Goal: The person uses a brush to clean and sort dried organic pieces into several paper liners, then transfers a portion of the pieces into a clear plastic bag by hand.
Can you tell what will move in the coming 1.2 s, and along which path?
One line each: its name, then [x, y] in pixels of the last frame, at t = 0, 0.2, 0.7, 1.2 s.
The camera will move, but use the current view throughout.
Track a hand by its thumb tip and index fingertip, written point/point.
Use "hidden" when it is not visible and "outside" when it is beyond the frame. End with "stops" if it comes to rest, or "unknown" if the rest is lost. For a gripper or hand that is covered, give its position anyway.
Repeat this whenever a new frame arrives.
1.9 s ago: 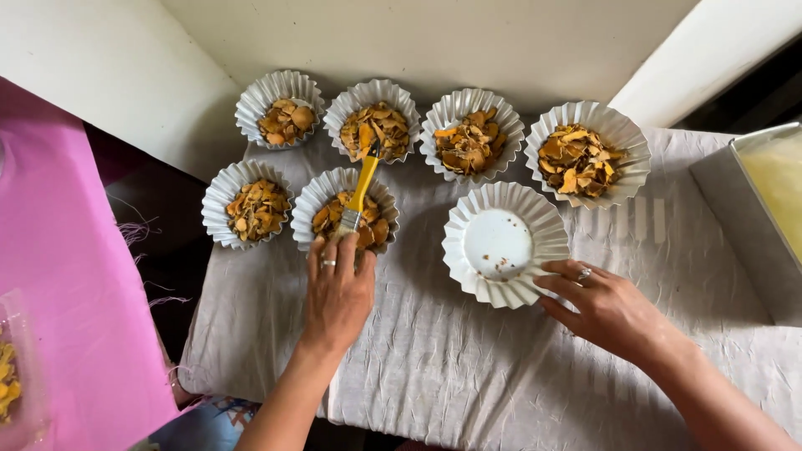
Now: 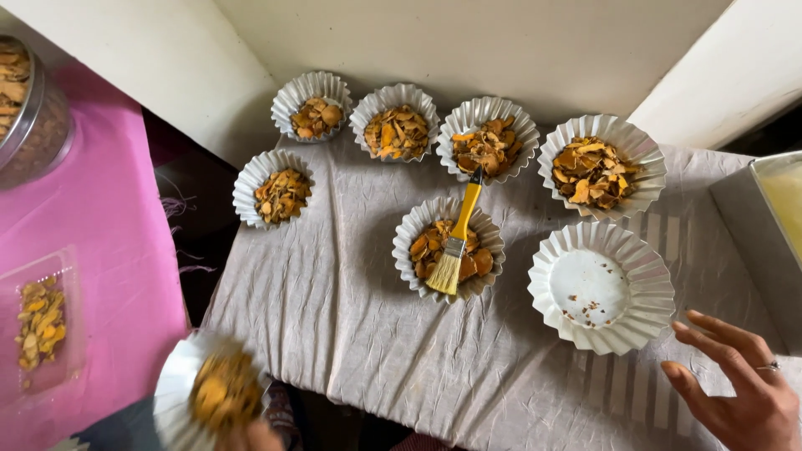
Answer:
fluted metal mold with light orange dried pieces: hidden [297, 296] [356, 214] [357, 214]
right hand: [664, 367]/[680, 333] [670, 360]/[682, 332] [648, 362]/[663, 334] [582, 357]/[581, 331]

